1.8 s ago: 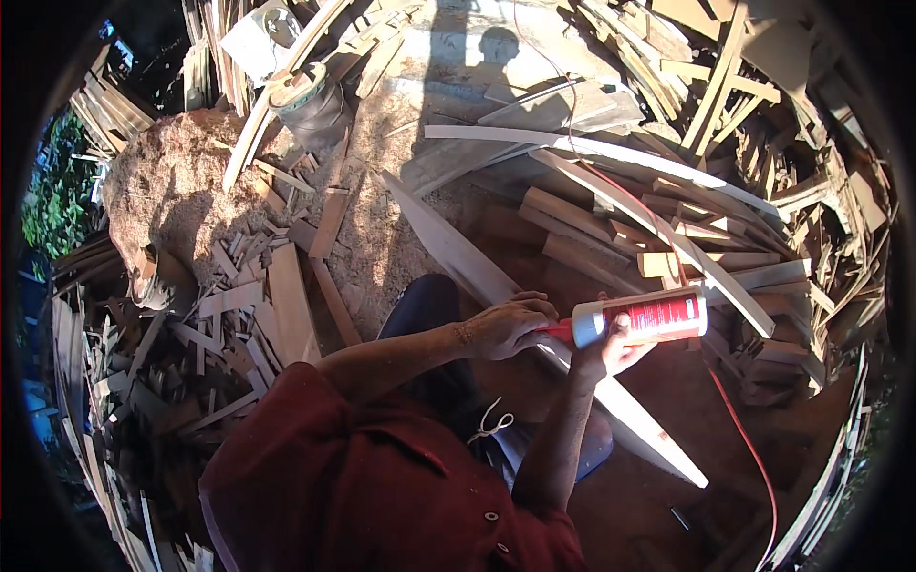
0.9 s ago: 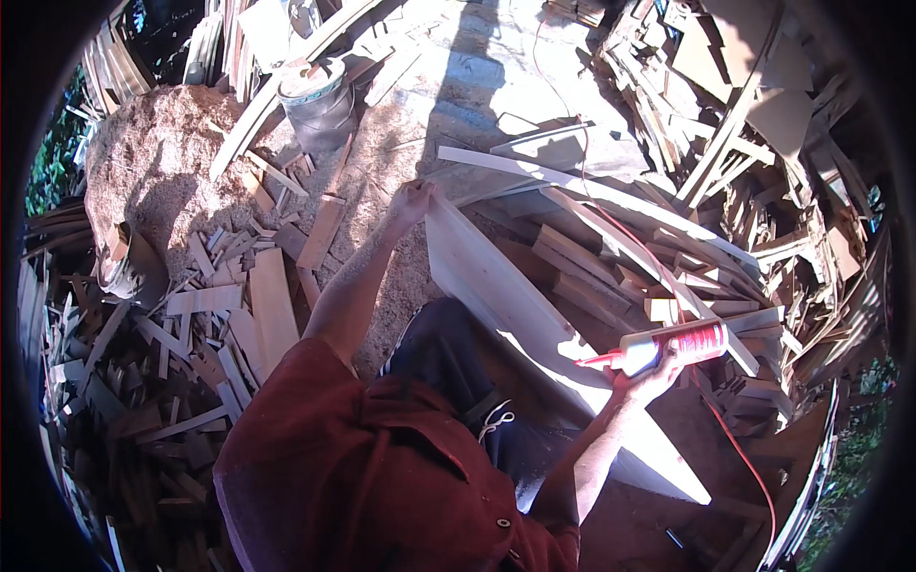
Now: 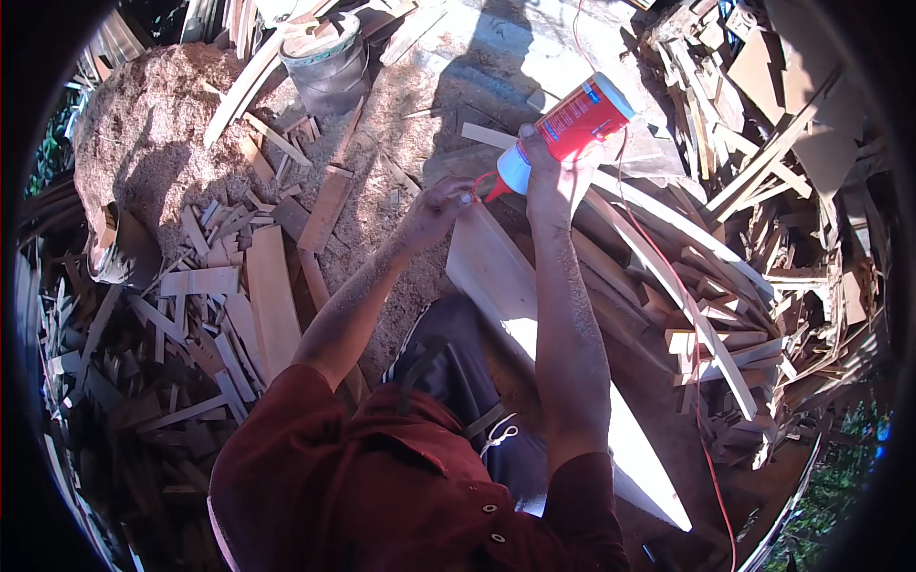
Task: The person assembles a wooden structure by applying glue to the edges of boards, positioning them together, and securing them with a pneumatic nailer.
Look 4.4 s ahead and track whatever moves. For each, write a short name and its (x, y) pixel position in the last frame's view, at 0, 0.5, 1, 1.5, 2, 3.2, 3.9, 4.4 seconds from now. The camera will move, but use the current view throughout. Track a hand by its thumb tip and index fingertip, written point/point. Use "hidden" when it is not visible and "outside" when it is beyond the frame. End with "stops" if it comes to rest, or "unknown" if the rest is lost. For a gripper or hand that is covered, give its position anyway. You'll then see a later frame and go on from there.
red and white glue bottle: (564, 132) (537, 116) (523, 108) (545, 121) (585, 161) (679, 281) (714, 365) (727, 407)
wide tapered wooden board: (527, 315) (520, 306) (517, 303) (525, 305) (538, 314) (576, 361) (598, 391) (603, 400)
left hand: (475, 199)/(478, 178) (462, 182)/(467, 189) (463, 178)/(464, 186) (468, 177)/(473, 167) (512, 180)/(501, 152) (585, 275)/(542, 248) (639, 357)/(612, 321) (654, 391)/(623, 347)
right hand: (525, 132)/(568, 129) (496, 123)/(541, 108) (484, 119)/(530, 103) (500, 137)/(538, 124) (551, 165)/(594, 156) (643, 276)/(684, 274) (685, 358)/(720, 358) (704, 402)/(732, 403)

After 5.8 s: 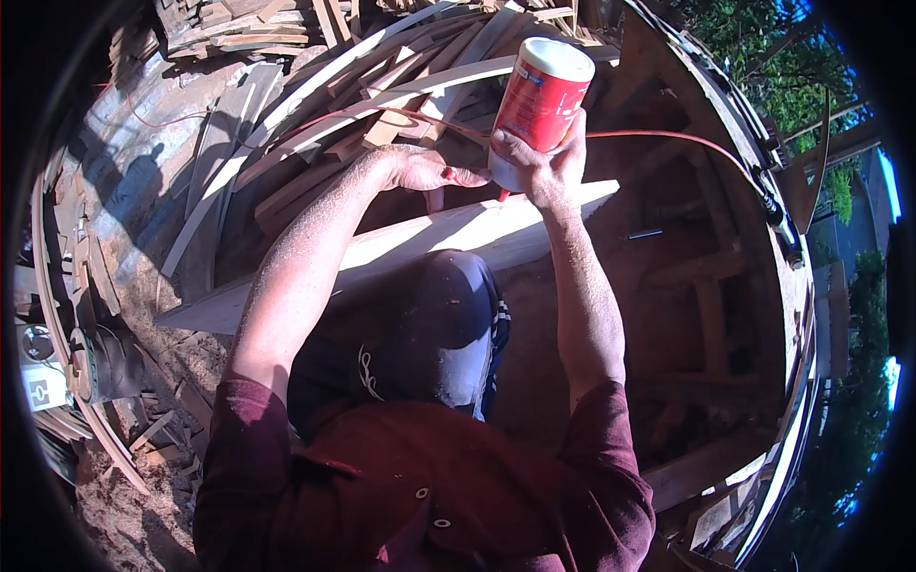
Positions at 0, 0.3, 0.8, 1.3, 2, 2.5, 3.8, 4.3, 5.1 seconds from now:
red and white glue bottle: (538, 112) (576, 117) (622, 124) (664, 135) (731, 188) (829, 302) hidden hidden hidden
wide tapered wooden board: (408, 250) (427, 247) (445, 243) (479, 237) (505, 237) (456, 219) (343, 281) (271, 289) (260, 291)
curved narrow wooden plank: (386, 97) (386, 97) (386, 97) (386, 97) (386, 97) (386, 97) (386, 97) (359, 126) (322, 155)
left hand: (484, 185)/(435, 188) (521, 187)/(471, 201) (539, 183)/(536, 183) (571, 187)/(567, 191) (618, 160)/(578, 170) (484, 160)/(483, 156) (284, 269)/(279, 261) (180, 313)/(189, 309) (157, 299)/(179, 295)
right hand: (499, 136)/(545, 104) (539, 138)/(583, 112) (587, 136)/(630, 119) (632, 141)/(670, 133) (700, 175)/(738, 181) (837, 295)/(837, 280) (475, 91)/(463, 70) (349, 136)/(345, 125) (364, 127)/(352, 125)

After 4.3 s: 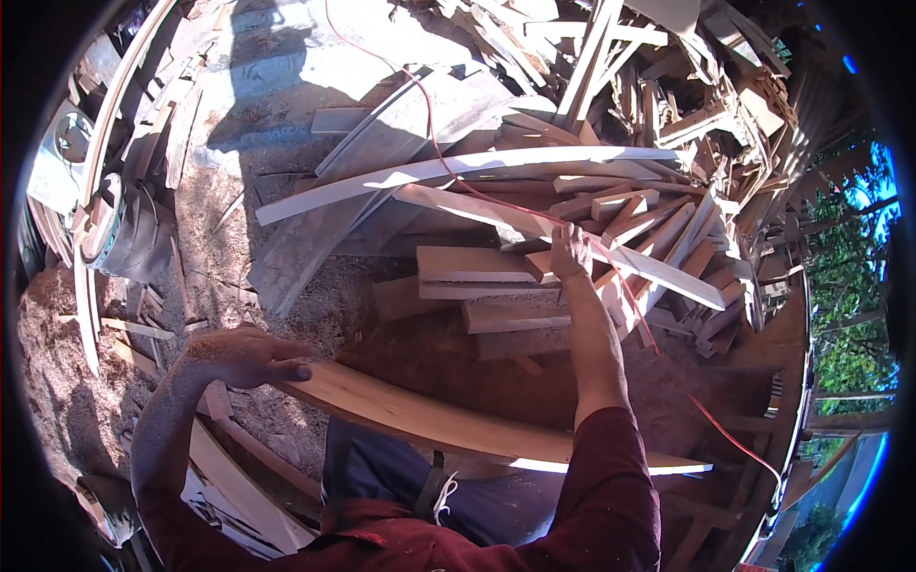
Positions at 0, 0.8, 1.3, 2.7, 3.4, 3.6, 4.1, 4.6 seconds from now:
wide tapered wooden board: (451, 426) (448, 435) (521, 455) (659, 513) stops
curved narrow wooden plank: (565, 237) (531, 255) (613, 177) (600, 446) (635, 452) (640, 436) (637, 439) (625, 459)
left hand: (308, 374)/(309, 350) (281, 336)/(302, 323) (342, 395)/(343, 338) (408, 374)/(408, 330) (520, 446)/(558, 407) (511, 444)/(550, 403) (554, 440)/(603, 398) (662, 464)/(688, 430)
right hand: (558, 248)/(560, 231) (607, 294)/(595, 275) (661, 100)/(617, 23) (613, 477)/(631, 464) (734, 485)/(743, 477) (729, 459)/(737, 447) (709, 457)/(717, 445) (711, 451)/(713, 443)

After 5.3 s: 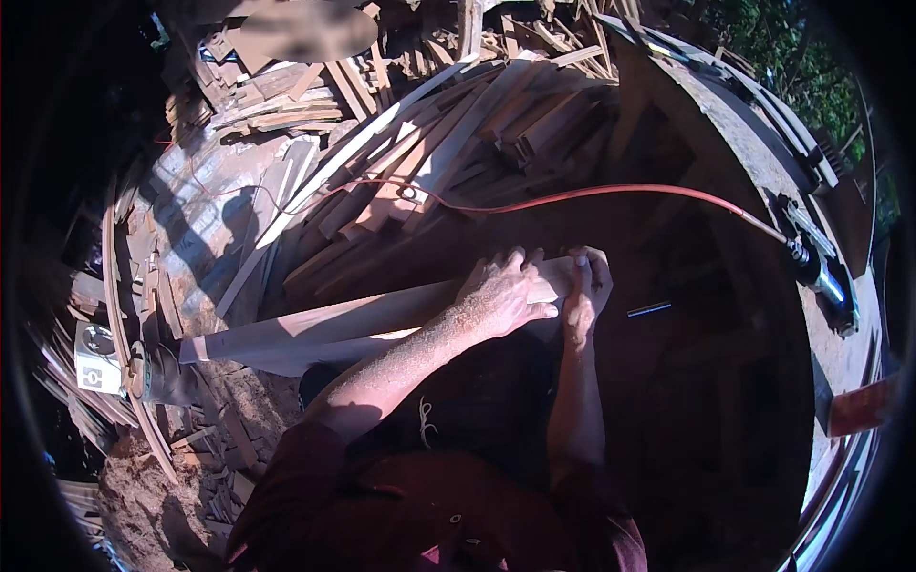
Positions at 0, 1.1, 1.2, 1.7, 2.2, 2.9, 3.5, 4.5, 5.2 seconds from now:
curved narrow wooden plank: (386, 312) (450, 308) (455, 308) (452, 299) (415, 299) (412, 305) (443, 302) stops
small wooden block: hidden hidden hidden hidden hidden (739, 440) (577, 281) hidden hidden
left hand: (551, 314)/(536, 255) (547, 313)/(534, 251) (538, 312)/(528, 252) (533, 299)/(527, 241) (549, 307)/(543, 284) (556, 303)/(534, 253) (538, 299)/(519, 247) (547, 305)/(527, 247) (551, 304)/(527, 247)
right hand: (581, 256)/(576, 254) (563, 274)/(562, 262) (554, 272)/(558, 261) (708, 405)/(726, 398) (834, 449)/(835, 437) (732, 467)/(784, 415) (578, 292)/(578, 254) stops

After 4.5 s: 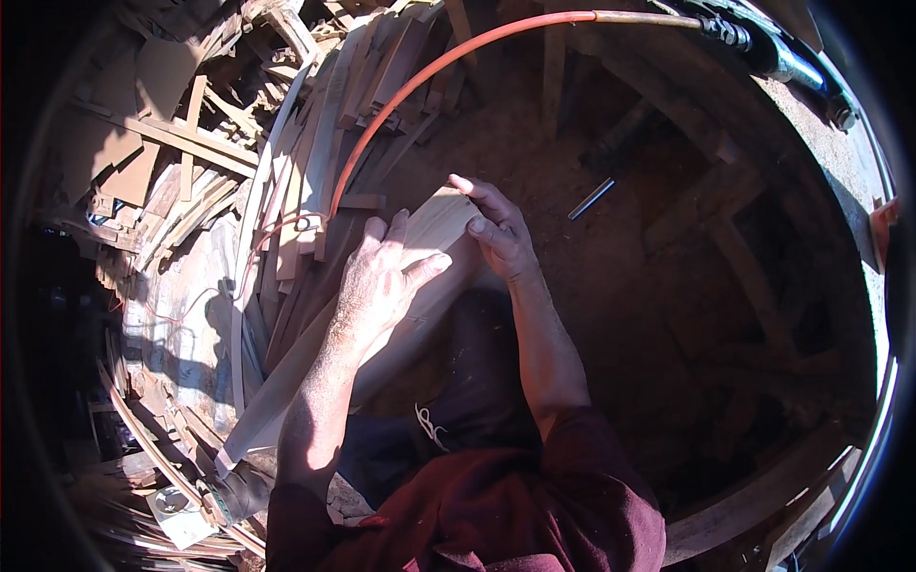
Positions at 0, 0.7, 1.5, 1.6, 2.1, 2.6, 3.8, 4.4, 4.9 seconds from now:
left hand: (448, 264)/(400, 215) (452, 261)/(400, 215) (449, 266)/(431, 244) (455, 270)/(431, 237) (452, 269)/(439, 251) (470, 245)/(434, 203) (465, 252)/(436, 203) stops
right hand: (473, 224)/(455, 183) (474, 229)/(461, 182) (479, 230)/(459, 184) (479, 229)/(461, 181) (479, 233)/(463, 187) (483, 231)/(466, 186) (482, 235)/(469, 183) (488, 229)/(467, 192) (490, 236)/(469, 194)

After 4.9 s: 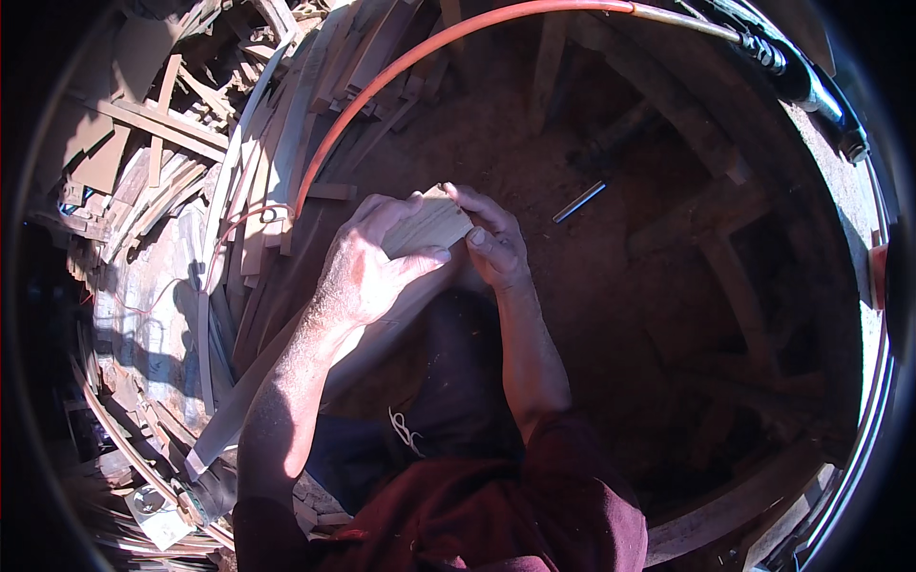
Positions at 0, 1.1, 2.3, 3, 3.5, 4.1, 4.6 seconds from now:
wide tapered wooden board: (384, 336) hidden (310, 351) (322, 342) stops
curved narrow wooden plank: (315, 329) (268, 357) (279, 381) stops
small wooden block: hidden (844, 185) hidden (846, 207) stops
blue and black pneumatic nailer: (810, 86) (810, 86) hidden (526, 272) (500, 254) (508, 265) (470, 226)
orange air hose: (384, 74) (384, 74) (154, 181) (271, 323) (268, 337) (269, 336) (266, 328)
left hand: (440, 260)/(416, 206) (455, 288)/(434, 220) (482, 306)/(453, 248) (468, 306)/(457, 247) (455, 314)/(455, 245) (459, 314)/(459, 247) (460, 297)/(457, 241)
right hand: (472, 240)/(450, 192) (835, 211)/(858, 211) unknown

